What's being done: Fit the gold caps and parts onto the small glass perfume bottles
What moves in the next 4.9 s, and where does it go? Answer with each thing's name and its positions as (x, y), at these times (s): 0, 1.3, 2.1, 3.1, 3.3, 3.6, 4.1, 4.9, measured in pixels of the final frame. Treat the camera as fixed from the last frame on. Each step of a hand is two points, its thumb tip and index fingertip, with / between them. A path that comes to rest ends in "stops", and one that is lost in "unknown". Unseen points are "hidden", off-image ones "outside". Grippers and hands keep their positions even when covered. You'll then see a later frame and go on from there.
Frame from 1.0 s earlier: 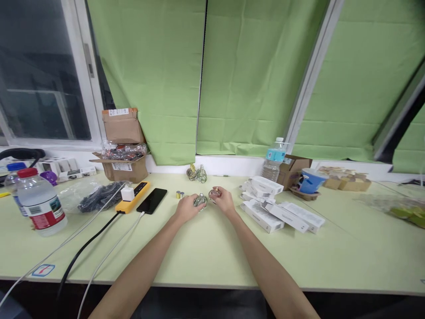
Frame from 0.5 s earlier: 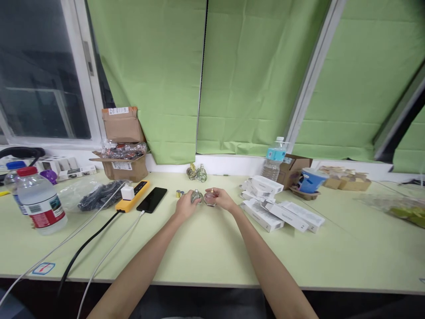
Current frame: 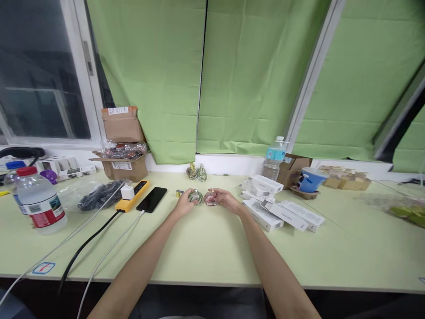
pink round glass perfume bottle: (211, 198) (208, 198) (205, 200) (198, 199) (199, 199) (208, 194) (223, 191) (225, 190)
left hand: (197, 202)/(197, 193) (199, 207)/(197, 198) (199, 208)/(200, 199) (204, 211)/(201, 196) (204, 210)/(200, 194) (199, 207)/(199, 196) stops
right hand: (217, 200)/(209, 191) (205, 206)/(203, 198) (199, 209)/(196, 195) (198, 207)/(197, 194) (199, 205)/(199, 195) (206, 197)/(212, 193) (221, 193)/(229, 192) (223, 193)/(230, 190)

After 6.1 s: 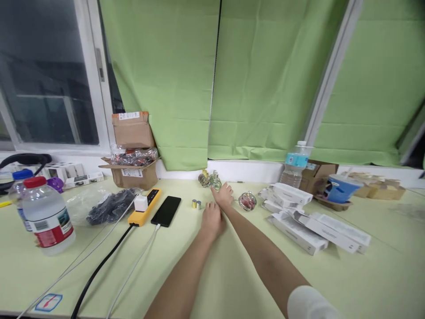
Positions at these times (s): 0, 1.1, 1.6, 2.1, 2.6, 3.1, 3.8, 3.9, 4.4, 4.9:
clear round glass perfume bottle: (216, 183) (214, 179) (213, 183) (235, 217) (237, 219) (236, 219) (236, 220) (236, 221) (236, 220) (232, 220)
gold perfume cap: hidden (214, 173) (213, 175) (236, 205) (239, 210) (238, 212) (236, 210) (237, 211) (236, 209) (231, 201)
left hand: (221, 217)/(222, 211) (223, 218)/(224, 211) (219, 218)/(222, 216) (234, 214)/(233, 199) (243, 218)/(239, 202) (244, 220)/(242, 211) (245, 218)/(240, 210) (245, 218)/(239, 211) (244, 215)/(235, 209) (237, 202)/(231, 196)
right hand: (213, 188)/(224, 184) (205, 183)/(217, 181) (210, 188)/(218, 185) (234, 226)/(232, 208) (230, 233)/(229, 211) (228, 233)/(227, 213) (230, 234)/(227, 213) (230, 234)/(227, 213) (229, 233)/(227, 217) (227, 232)/(230, 216)

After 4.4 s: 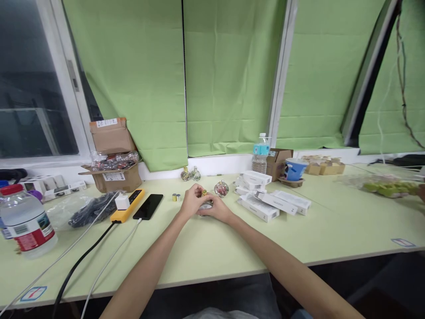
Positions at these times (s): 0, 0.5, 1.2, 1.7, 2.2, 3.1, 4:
gold perfume cap: (204, 192) (200, 186) (184, 187) (172, 185) (171, 190) stops
left hand: (210, 197)/(205, 193) (203, 186)/(200, 182) (190, 188)/(187, 190) (175, 188)/(174, 183) (173, 191)/(174, 186) (174, 194)/(176, 189) (175, 193)/(176, 189)

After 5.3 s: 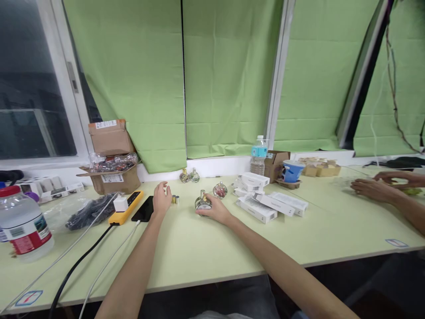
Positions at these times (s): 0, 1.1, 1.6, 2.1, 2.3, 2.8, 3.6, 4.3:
gold perfume cap: (165, 189) (168, 213) (172, 189) (166, 189) (166, 189) (166, 189) (166, 188) (169, 191)
left hand: (168, 189)/(168, 184) (171, 209)/(169, 208) (174, 190)/(174, 185) (171, 189)/(168, 186) (170, 187)/(168, 185) unknown

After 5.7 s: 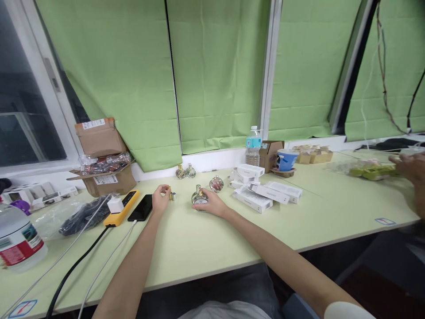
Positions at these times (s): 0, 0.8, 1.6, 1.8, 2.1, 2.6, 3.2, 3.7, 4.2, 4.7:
left hand: (171, 190)/(169, 188) (171, 191)/(170, 188) (165, 185)/(164, 183) (167, 180)/(166, 178) (203, 189)/(203, 189) (202, 193)/(202, 191) stops

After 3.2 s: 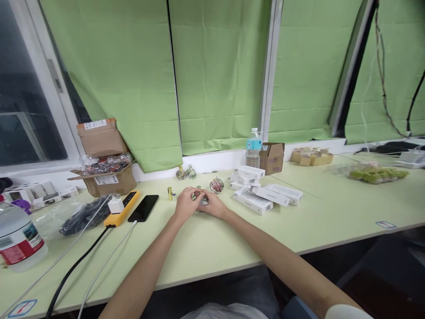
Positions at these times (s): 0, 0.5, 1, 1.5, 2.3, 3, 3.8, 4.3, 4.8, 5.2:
small gold spray nozzle: (197, 193) (197, 193) (196, 193) (197, 192) (197, 191) (191, 183) (167, 186) (167, 188) (166, 186) (173, 180)
left hand: (203, 194)/(203, 193) (203, 194)/(203, 194) (203, 194)/(202, 194) (203, 194)/(203, 194) (202, 193)/(203, 193) (194, 183)/(194, 182) (171, 186)/(170, 185) (171, 187)/(170, 187) (170, 185)/(168, 185) (178, 181)/(178, 179)

